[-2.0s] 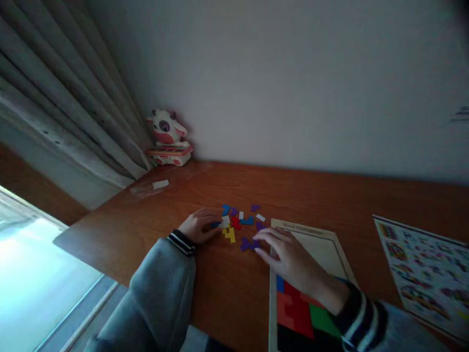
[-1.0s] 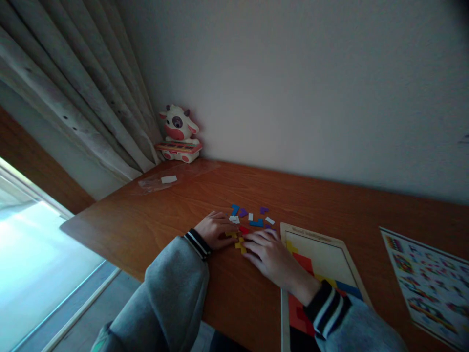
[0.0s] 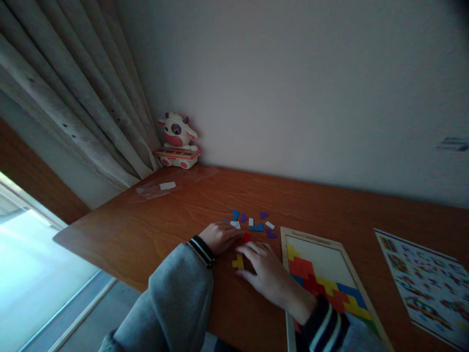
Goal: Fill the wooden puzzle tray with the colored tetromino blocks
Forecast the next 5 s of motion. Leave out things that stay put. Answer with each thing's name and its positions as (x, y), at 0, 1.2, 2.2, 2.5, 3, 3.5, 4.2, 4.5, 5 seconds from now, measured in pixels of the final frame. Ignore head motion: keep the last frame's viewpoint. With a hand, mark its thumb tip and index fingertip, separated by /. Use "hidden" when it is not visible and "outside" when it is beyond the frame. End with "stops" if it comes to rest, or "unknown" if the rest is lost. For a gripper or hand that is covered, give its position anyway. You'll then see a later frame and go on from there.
yellow puzzle block: (238, 262) (335, 246) (340, 275) (341, 280) stops
yellow puzzle block: hidden (308, 240) (307, 255) (307, 252) (322, 263) (319, 267) (325, 271) (327, 279) (327, 279)
left hand: (240, 237)/(245, 234) (307, 242)/(312, 240) (314, 256)/(320, 254) (315, 259)/(323, 255) (326, 262)/(328, 257) (328, 261)/(334, 261) (335, 288)/(342, 275) (337, 292)/(345, 288) (337, 288)/(345, 280)
right hand: (239, 271)/(234, 251) (343, 250)/(333, 241) (344, 265)/(346, 267) (351, 263)/(347, 264) (346, 261)/(336, 250) (336, 264)/(331, 263) (347, 263)/(340, 260) stops

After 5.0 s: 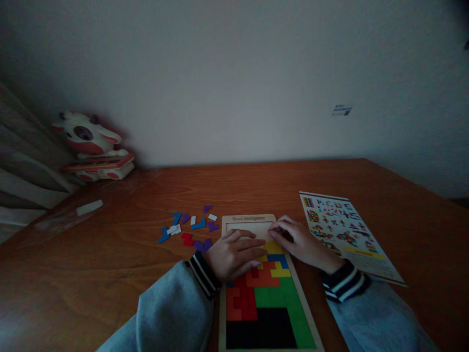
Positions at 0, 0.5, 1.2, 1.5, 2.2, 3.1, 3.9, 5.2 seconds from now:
blue L-shaped block: (199, 224) (199, 224) (198, 235) (204, 229) (196, 238) (211, 238) hidden (199, 239)
purple puzzle block: (207, 208) (207, 208) (207, 208) (207, 213) (204, 224) (215, 221) (215, 221) (211, 224)
small white rectangular tile: (193, 220) hidden hidden hidden (196, 229) hidden (183, 219) (183, 219)
small white rectangular tile: (213, 217) (213, 217) (213, 217) (213, 217) (209, 230) stops
left hand: (260, 265)/(268, 253) (205, 249)/(207, 218) (203, 246)/(208, 227) (215, 233)/(216, 210) (206, 252)/(200, 215) (202, 244)/(206, 231) (211, 243)/(217, 229) (214, 228)/(215, 222)

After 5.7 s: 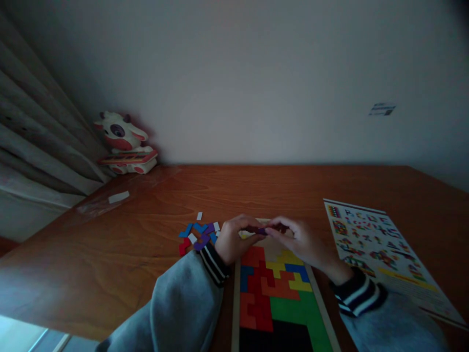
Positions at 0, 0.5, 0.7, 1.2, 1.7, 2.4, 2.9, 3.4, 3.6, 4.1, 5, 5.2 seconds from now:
blue L-shaped block: (200, 228) (200, 228) (200, 228) (200, 228) (200, 228) (200, 228) (200, 228) (200, 228) (200, 228) (200, 227) (217, 221) (248, 216)
purple puzzle block: (262, 232) (264, 240) (270, 236) (269, 253) stops
purple puzzle block: hidden hidden (260, 238) (260, 237) (265, 239) (278, 225) (277, 228) (286, 221) (286, 222) (284, 223) (287, 220) (287, 220)
left hand: (266, 236)/(266, 228) (266, 248)/(264, 241) (261, 239)/(257, 233) (260, 237)/(257, 233) (264, 243)/(261, 239) (240, 217)/(241, 211) (252, 228)/(252, 224) (245, 235)/(250, 229) (217, 232)/(222, 223) (202, 230)/(203, 224) (220, 223)/(225, 217) (244, 217)/(245, 207)
right hand: (267, 230)/(264, 230) (268, 244)/(267, 246) (273, 240)/(269, 235) (268, 253)/(274, 253) (268, 245)/(265, 243) (281, 227)/(277, 220) (276, 232)/(274, 227) (285, 225)/(283, 215) (285, 225)/(283, 218) (284, 225)/(281, 218) (286, 221)/(283, 215) (287, 221)/(284, 214)

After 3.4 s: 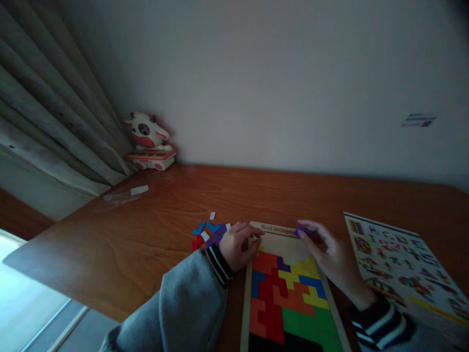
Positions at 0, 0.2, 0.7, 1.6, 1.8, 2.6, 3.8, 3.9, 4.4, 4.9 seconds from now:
blue L-shaped block: (213, 228) (213, 228) (213, 227) (231, 222) (262, 220) (284, 247) (291, 253) stops
purple puzzle block: (302, 231) (302, 232) (300, 232) (304, 230) (304, 230) (304, 228) (304, 244) (301, 245) (297, 237) (302, 235)
left hand: (259, 240)/(264, 235) (230, 233)/(235, 225) (215, 229)/(216, 224) (233, 224)/(239, 220) (259, 222)/(260, 212) (280, 241)/(286, 239) (280, 250)/(286, 245) (284, 259)/(292, 256) (289, 274)/(292, 271) (260, 245)/(263, 239)
right hand: (301, 234)/(299, 224) (302, 234)/(299, 227) (300, 234)/(297, 227) (304, 231)/(300, 223) (304, 230)/(301, 223) (304, 229)/(301, 222) (297, 244)/(294, 249) (295, 248)/(290, 248) (293, 243)/(287, 233) (299, 239)/(292, 233)

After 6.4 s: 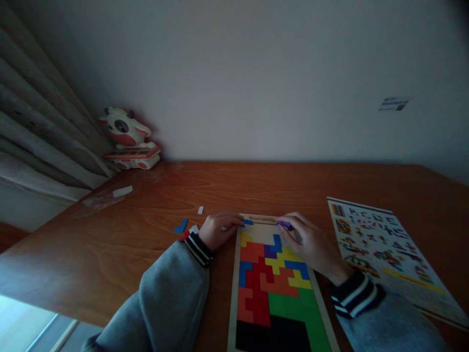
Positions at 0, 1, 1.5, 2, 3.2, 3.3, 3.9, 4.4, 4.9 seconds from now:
red puzzle block: (185, 236) (185, 236) (185, 236) hidden (185, 239) (185, 239) (195, 247) (202, 255) (256, 227)
purple puzzle block: (284, 224) (283, 220) (284, 217) (285, 217) (283, 220) (283, 220) (284, 218) (282, 219) (267, 245)
left hand: (238, 225)/(244, 225) (235, 239)/(248, 236) (235, 237)/(248, 231) (217, 235)/(221, 224) (184, 246)/(187, 225) (182, 246)/(187, 234) (189, 258)/(198, 254) (196, 266)/(201, 248) (254, 230)/(250, 223)
right hand: (282, 228)/(275, 222) (284, 224)/(280, 216) (287, 220)/(286, 212) (288, 221)/(285, 215) (286, 223)/(284, 217) (286, 223)/(283, 218) (286, 221)/(283, 217) (285, 222)/(282, 217) (269, 244)/(267, 243)

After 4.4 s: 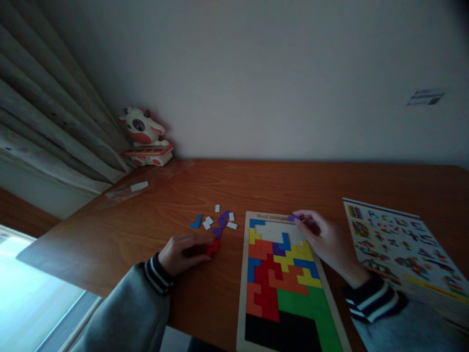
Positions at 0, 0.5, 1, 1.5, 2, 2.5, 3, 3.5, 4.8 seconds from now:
red puzzle block: (213, 247) (267, 224) (276, 229) (264, 232) stops
blue L-shaped block: (196, 223) (196, 223) (196, 223) (196, 223) (196, 223) (196, 223) (196, 223) (196, 222) (265, 216)
purple puzzle block: (294, 218) (278, 242) (276, 257) (276, 257) (276, 257) (276, 256) (275, 246) (282, 242) (272, 261)
left hand: (208, 258)/(212, 241) (265, 227)/(261, 220) (271, 228)/(271, 222) (253, 220)/(255, 219) (259, 242)/(263, 239) (259, 243)/(262, 241) (265, 255)/(268, 246) (209, 221)/(218, 209) (263, 222)/(262, 217)
right hand: (297, 220)/(293, 216) (280, 241)/(278, 240) (285, 232)/(280, 222) (275, 239)/(269, 234) (276, 244)/(271, 238) (275, 266)/(272, 253) (276, 255)/(273, 254) (284, 237)/(281, 242) (273, 250)/(275, 252)

